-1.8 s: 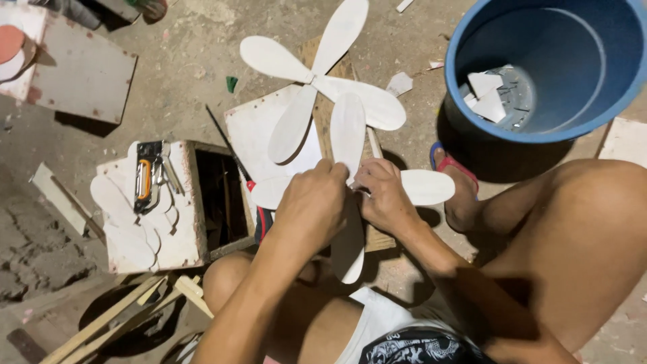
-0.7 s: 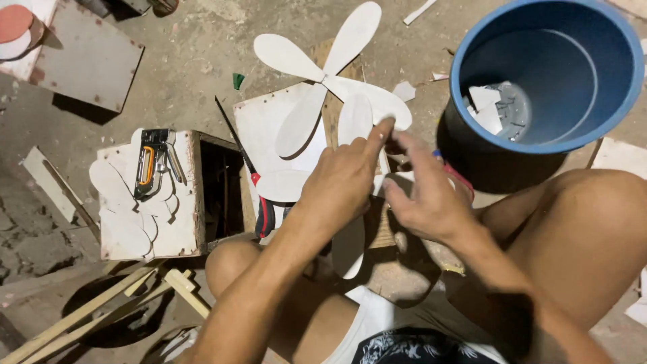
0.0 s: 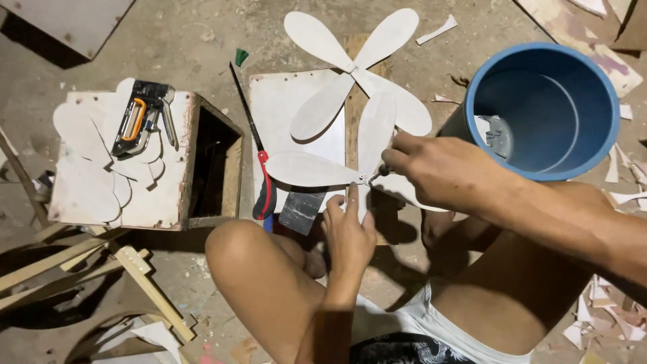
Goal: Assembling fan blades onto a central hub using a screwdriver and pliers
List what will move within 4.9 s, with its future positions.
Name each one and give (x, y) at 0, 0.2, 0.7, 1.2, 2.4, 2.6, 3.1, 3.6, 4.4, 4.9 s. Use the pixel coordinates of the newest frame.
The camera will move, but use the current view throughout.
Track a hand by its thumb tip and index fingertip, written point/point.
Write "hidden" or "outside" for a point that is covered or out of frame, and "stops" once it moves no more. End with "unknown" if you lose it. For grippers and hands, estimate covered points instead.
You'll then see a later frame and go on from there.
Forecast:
left hand: (370, 214)/(355, 186) (370, 214)/(357, 187) (369, 216)/(357, 187) (371, 215)/(356, 187) (373, 213)/(356, 186) (372, 213)/(357, 187) (372, 213)/(356, 187) (371, 215)/(356, 186) (371, 215)/(356, 187) (369, 218)/(363, 200)
right hand: (420, 168)/(397, 169) (402, 164)/(400, 165) (390, 166)/(390, 159) (386, 166)/(391, 167) (406, 172)/(389, 155) (387, 162)/(401, 159) (392, 164)/(403, 157) (390, 173)/(403, 154) (380, 156)/(403, 155) (375, 166)/(392, 158)

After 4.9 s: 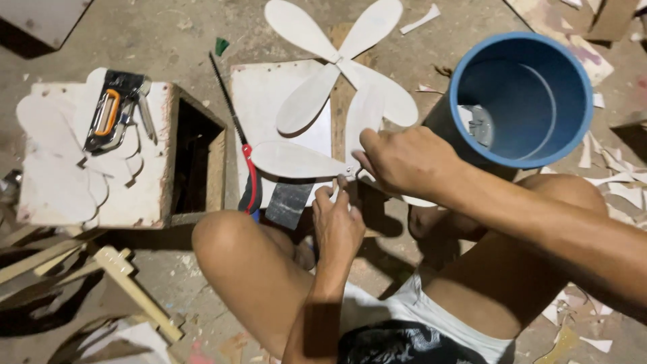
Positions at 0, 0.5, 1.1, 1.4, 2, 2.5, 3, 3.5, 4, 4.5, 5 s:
black-handled screwdriver: (365, 167) (368, 165) (376, 156) (384, 147) (380, 163) (377, 161) (371, 161) (371, 163) (368, 163) (364, 163) (372, 161)
left hand: (355, 210)/(348, 193) (356, 207)/(340, 179) stops
right hand: (360, 158)/(377, 150) (373, 161)/(382, 152) (383, 130)/(395, 140) (399, 126)/(403, 132) (393, 155)/(391, 150) (391, 154)/(388, 151) (380, 155)/(384, 154) (381, 161)/(385, 151) (387, 157)/(373, 142) (381, 162)/(379, 150) (385, 159)/(383, 145)

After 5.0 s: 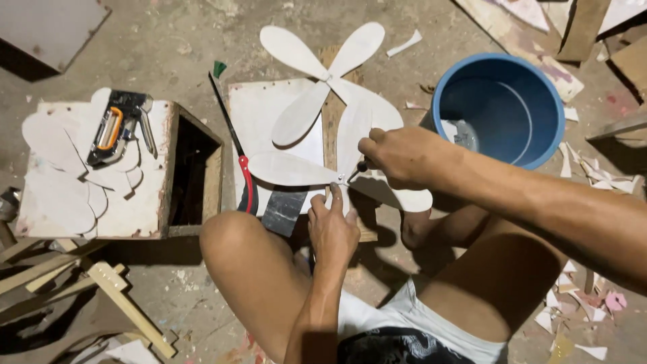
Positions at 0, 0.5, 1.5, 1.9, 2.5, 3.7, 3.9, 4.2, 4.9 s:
white four-blade fan piece: (343, 179) (341, 178) (343, 176) (342, 179) (345, 179) (200, 101) (261, 108) (342, 132) (358, 141)
white four-blade fan piece: (329, 78) (329, 78) (329, 78) (329, 78) (329, 78) (336, 80) (350, 108) (344, 142) (353, 149)
black-handled screwdriver: (363, 166) (362, 170) (359, 172) (358, 173) (361, 156) (417, 104) (425, 149) (428, 197) (439, 202)
left hand: (355, 213)/(335, 187) (352, 214)/(334, 186) (348, 216)/(337, 188) (349, 218)/(334, 186) (351, 218)/(338, 189) (233, 135)/(197, 118) (284, 148)/(255, 125) (349, 166)/(330, 135) (356, 171)/(349, 143)
right hand: (375, 163)/(373, 151) (372, 173)/(367, 154) (348, 157)/(368, 150) (368, 167)/(368, 163) (362, 139)/(370, 143) (396, 125)/(404, 125) (397, 165)/(408, 167) (403, 208)/(407, 203) (407, 215)/(414, 205)

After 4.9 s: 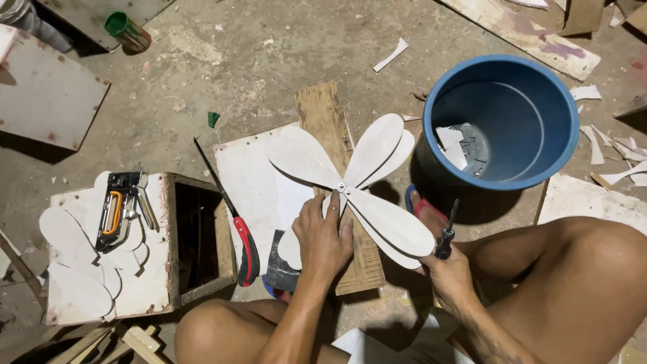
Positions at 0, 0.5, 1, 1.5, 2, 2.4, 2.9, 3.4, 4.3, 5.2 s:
black-handled screwdriver: (447, 235) (449, 240) (445, 241) (445, 241) (444, 236) (441, 237) (447, 203) (343, 151) (346, 149) (431, 230)
left hand: (348, 222)/(336, 193) (351, 218)/(331, 194) (359, 218)/(335, 194) (368, 226)/(336, 197) (365, 240)/(337, 202) (366, 239)/(337, 202) (363, 236)/(337, 199) stops
right hand: (413, 254)/(420, 240) (414, 248)/(420, 245) (412, 249)/(429, 263) (411, 248)/(415, 255) (410, 242)/(424, 256) (410, 243)/(424, 258) (429, 212)/(440, 192) (362, 160)/(343, 122) (359, 157)/(350, 126) (413, 243)/(420, 234)

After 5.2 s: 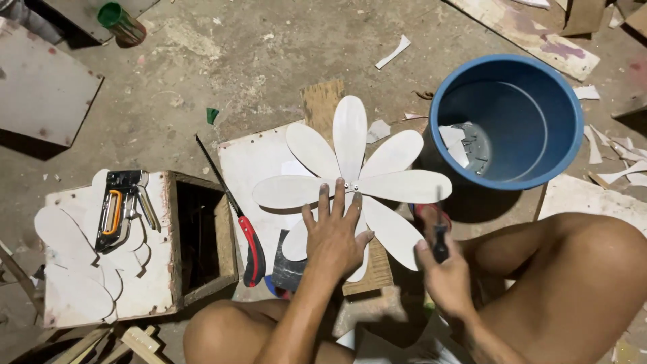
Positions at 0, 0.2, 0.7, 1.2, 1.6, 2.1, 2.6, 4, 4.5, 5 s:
white four-blade fan piece: (351, 186) (351, 187) (350, 188) (348, 188) (341, 187) (337, 186) stops
white four-blade fan piece: (351, 188) (350, 187) (351, 189) (349, 188) (340, 187) stops
black-handled screwdriver: (440, 231) (436, 218) (441, 210) (448, 197) (439, 196) (436, 196) (439, 194) (439, 194) (439, 196) (437, 200)
left hand: (372, 232)/(357, 194) (374, 232)/(358, 195) (381, 234)/(359, 198) (383, 231)/(359, 197) (376, 229)/(351, 194) (372, 226)/(347, 193) (372, 226)/(347, 192) (352, 240)/(346, 196) (364, 235)/(345, 195) (361, 236)/(346, 194)
right hand: (423, 243)/(428, 235) (422, 238)/(425, 221) (423, 225)/(430, 219) (428, 215)/(429, 204) (417, 216)/(419, 203) (417, 217)/(419, 205) (414, 213)/(418, 201) (420, 212)/(424, 202) (421, 214)/(424, 203) (416, 217)/(419, 207)

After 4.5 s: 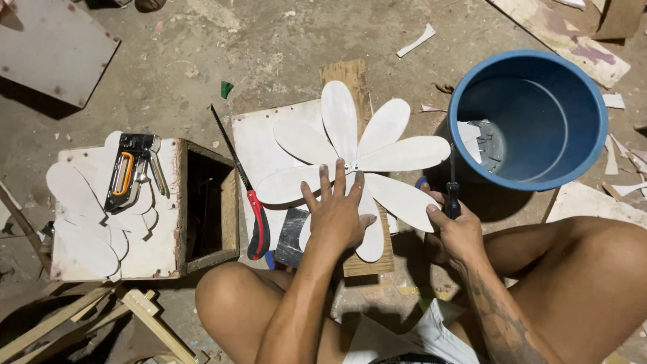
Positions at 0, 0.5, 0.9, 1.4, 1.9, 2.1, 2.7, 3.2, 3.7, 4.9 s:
black-handled screwdriver: (452, 188) (450, 192) (450, 191) (453, 190) (503, 195) (518, 188) (387, 150) (372, 150) (366, 154) (357, 152)
left hand: (374, 218)/(359, 177) (371, 219)/(360, 177) (371, 218)/(360, 177) (372, 219)/(360, 177) (372, 218)/(360, 177) (371, 218)/(360, 174) (369, 217)/(359, 172) (368, 219)/(358, 176) (367, 219)/(356, 188) (367, 221)/(356, 194)
right hand: (432, 204)/(436, 195) (426, 208)/(430, 198) (427, 206)/(432, 196) (428, 204)/(433, 196) (476, 200)/(477, 194) (487, 193)/(486, 195) (403, 157)/(385, 145) (385, 150)/(391, 152) (376, 148)/(381, 151) (367, 145)/(367, 145)

